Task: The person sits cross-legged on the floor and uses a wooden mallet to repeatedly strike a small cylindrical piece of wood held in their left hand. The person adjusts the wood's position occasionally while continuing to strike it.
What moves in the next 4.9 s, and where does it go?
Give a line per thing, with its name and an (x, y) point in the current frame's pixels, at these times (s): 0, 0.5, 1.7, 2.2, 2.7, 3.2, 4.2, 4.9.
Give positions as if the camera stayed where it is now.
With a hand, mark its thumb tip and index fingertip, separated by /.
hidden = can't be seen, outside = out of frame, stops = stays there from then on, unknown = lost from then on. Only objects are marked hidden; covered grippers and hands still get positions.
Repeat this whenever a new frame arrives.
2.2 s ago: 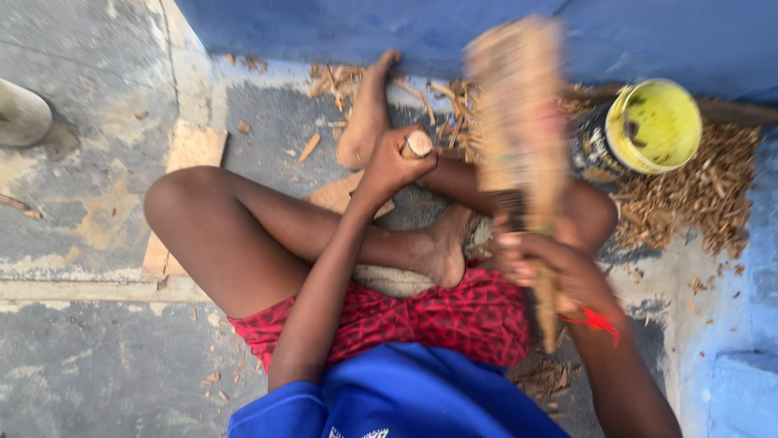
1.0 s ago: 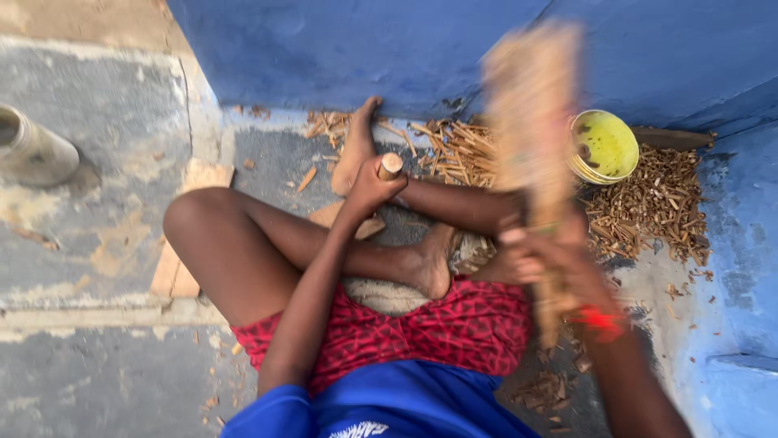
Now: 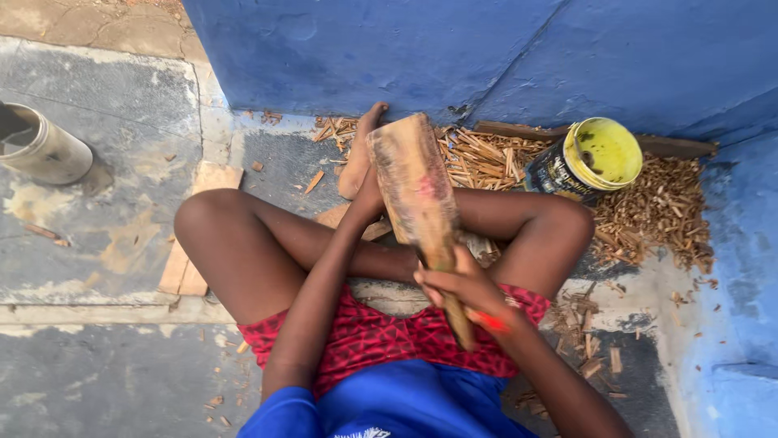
wooden mallet: (421, 207) (534, 274) (544, 288) (542, 286) (518, 246) (418, 188) (645, 72) (518, 119)
chisel with round wooden handle: (388, 188) (386, 197) (370, 194) (383, 181) (382, 174) (381, 173) (380, 170) (380, 162)
left hand: (415, 182)/(413, 175) (407, 206)/(401, 197) (395, 182)/(380, 189) (403, 172)/(387, 179) (398, 166)/(386, 173) (402, 168)/(397, 155) (402, 166)/(396, 168) (401, 162)/(398, 153)
right hand: (424, 281)/(424, 271) (506, 316)/(509, 314) (515, 334)/(521, 329) (511, 333)/(521, 328) (497, 292)/(505, 288) (428, 254)/(427, 248) (533, 174)/(539, 164) (428, 230)/(429, 222)

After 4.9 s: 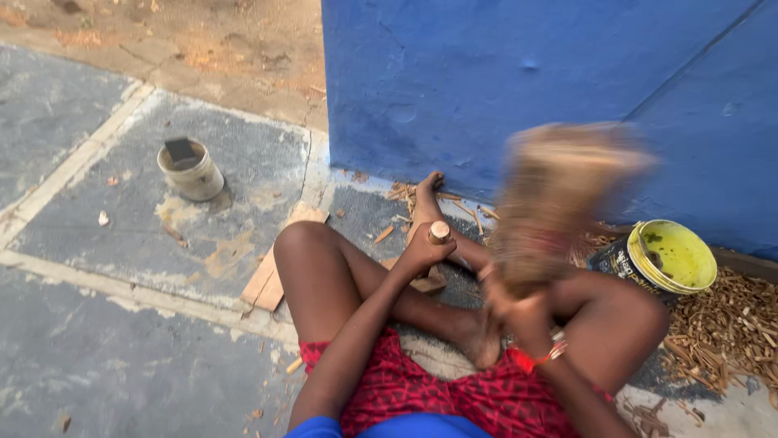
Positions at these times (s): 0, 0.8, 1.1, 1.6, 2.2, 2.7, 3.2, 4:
wooden mallet: (557, 213) (467, 257) (569, 165) (527, 269) (576, 427) outside (591, 426) (549, 301)
chisel with round wooden handle: (435, 240) (435, 244) (435, 245) (434, 243) (411, 256) (475, 247) (422, 240) (423, 240)
left hand: (454, 243)/(453, 235) (456, 251)/(453, 245) (453, 244)/(446, 246) (454, 244)/(445, 243) (433, 259)/(416, 258) (477, 263)/(482, 248) (442, 234)/(426, 240) (444, 234)/(427, 241)
right hand: (467, 299)/(469, 293) (468, 322)/(468, 308) (517, 265)/(526, 258) (513, 329)/(516, 326) outside outside outside (520, 354)/(525, 347)

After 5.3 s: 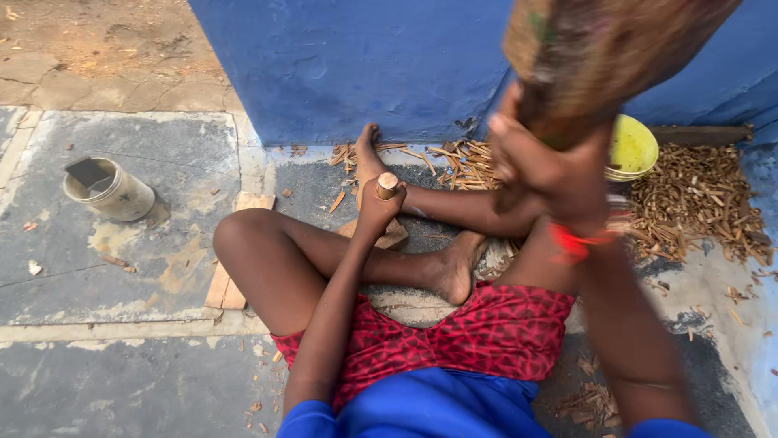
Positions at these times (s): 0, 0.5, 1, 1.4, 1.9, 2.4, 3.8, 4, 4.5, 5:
wooden mallet: (596, 61) (540, 107) (460, 210) (551, 263) (541, 261) (525, 257) (524, 258) (522, 257) (584, 188) (486, 156)
chisel with round wooden handle: (384, 193) (384, 188) (387, 188) (383, 203) (388, 203) (459, 214) (383, 187) (394, 193) (417, 192) (418, 173)
left hand: (405, 186)/(400, 194) (406, 186)/(400, 187) (408, 192)/(401, 187) (406, 206)/(393, 203) (417, 192)/(396, 203) (468, 214)/(465, 209) (405, 190)/(396, 181) (408, 195)/(403, 182) (428, 199)/(428, 184) (429, 180)/(433, 163)
right hand: (486, 172)/(496, 168) (499, 209)/(496, 183) (458, 280)/(458, 270) (529, 307)/(535, 301) (523, 306)/(528, 297) (523, 303)/(529, 294) (512, 303)/(519, 292) (510, 302)/(517, 293) (523, 257)/(526, 235) (478, 220)/(482, 204)

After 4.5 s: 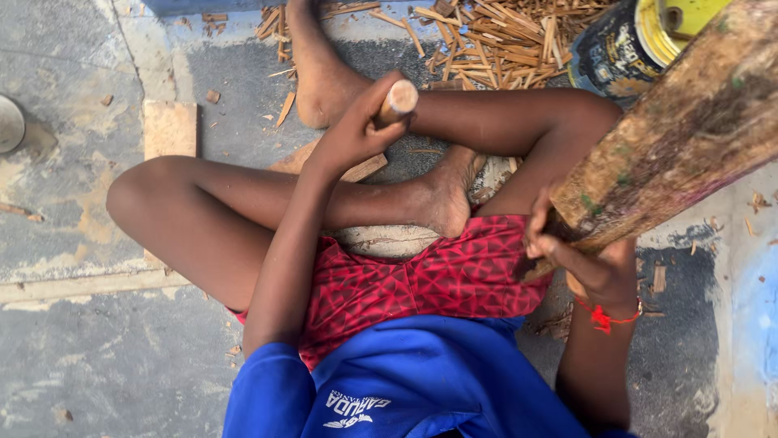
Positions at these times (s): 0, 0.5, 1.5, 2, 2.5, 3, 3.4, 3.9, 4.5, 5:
wooden mallet: (675, 140) (507, 86) (464, 80) outside outside (531, 178) (541, 176) (549, 172) (511, 180) (522, 158)
chisel with round wooden handle: (389, 109) (388, 79) (391, 56) (391, 61) (380, 67) (375, 94) (381, 82) (363, 153) (285, 114) (361, 96)
left hand: (407, 123)/(405, 98) (407, 92)/(413, 60) (411, 79)/(418, 58) (413, 78)/(425, 49) (404, 91)/(408, 52) (344, 39)/outside (426, 69)/(408, 94) (396, 150)/(376, 157) (295, 85)/(295, 141) (399, 97)/(376, 101)
right hand: (544, 243)/(554, 209) (482, 210)/(490, 170) (468, 190)/(460, 175) (513, 166)/(529, 131) (730, 184)/(739, 162) (489, 236)/(492, 230) (499, 227)/(506, 222) (510, 222)/(514, 222) (494, 234)/(502, 224) (500, 217)/(504, 211)

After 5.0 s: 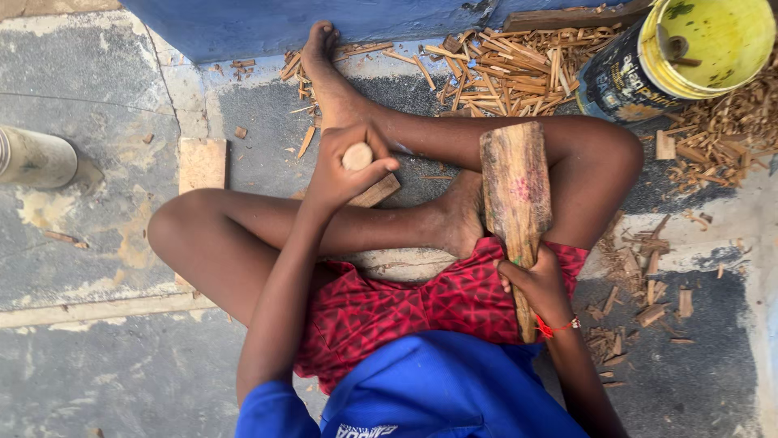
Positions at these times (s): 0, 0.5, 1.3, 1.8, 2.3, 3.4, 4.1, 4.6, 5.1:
wooden mallet: (517, 207) (621, 130) (420, 168) (719, 73) outside (527, 224) (493, 237) (538, 112) (530, 2)
chisel with round wooden handle: (357, 158) (361, 133) (363, 124) (353, 137) (356, 129) (229, 228) (314, 180) (351, 143) (345, 135)
left hand: (390, 159)/(370, 162) (392, 136)/(378, 147) (383, 141)/(382, 138) (380, 135)/(374, 129) (379, 137)/(375, 136) (143, 233)/(156, 238) (333, 162)/(326, 167) (383, 139)/(371, 134) (373, 133)/(359, 134)
right hand: (498, 264)/(502, 257) (517, 254)/(543, 221) (427, 251)/(430, 240) (449, 211)/(461, 190) (655, 137)/(712, 117) (498, 282)/(499, 280) (472, 292)/(476, 288) (444, 250)/(451, 243) (455, 244)/(464, 224)

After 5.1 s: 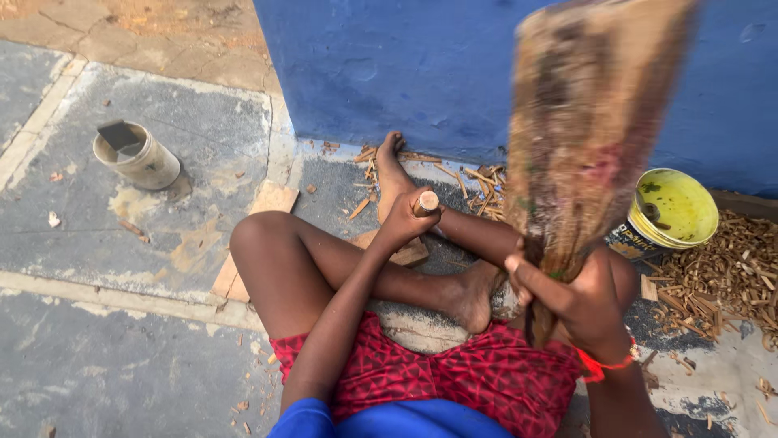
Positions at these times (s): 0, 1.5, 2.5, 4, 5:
wooden mallet: (583, 146) (603, 231) (602, 350) (588, 332) (587, 325)
chisel with round wooden handle: (421, 209) (423, 206) (333, 210) (452, 195) (397, 184)
left hand: (442, 212)/(431, 211) (437, 221)/(435, 207) (337, 211)/(315, 222) (468, 204)/(462, 183) (427, 196)/(422, 175)
right hand: (520, 270)/(524, 262) (532, 290)/(533, 285) (552, 384)/(563, 384) (548, 368)/(565, 374) (548, 362)/(555, 364)

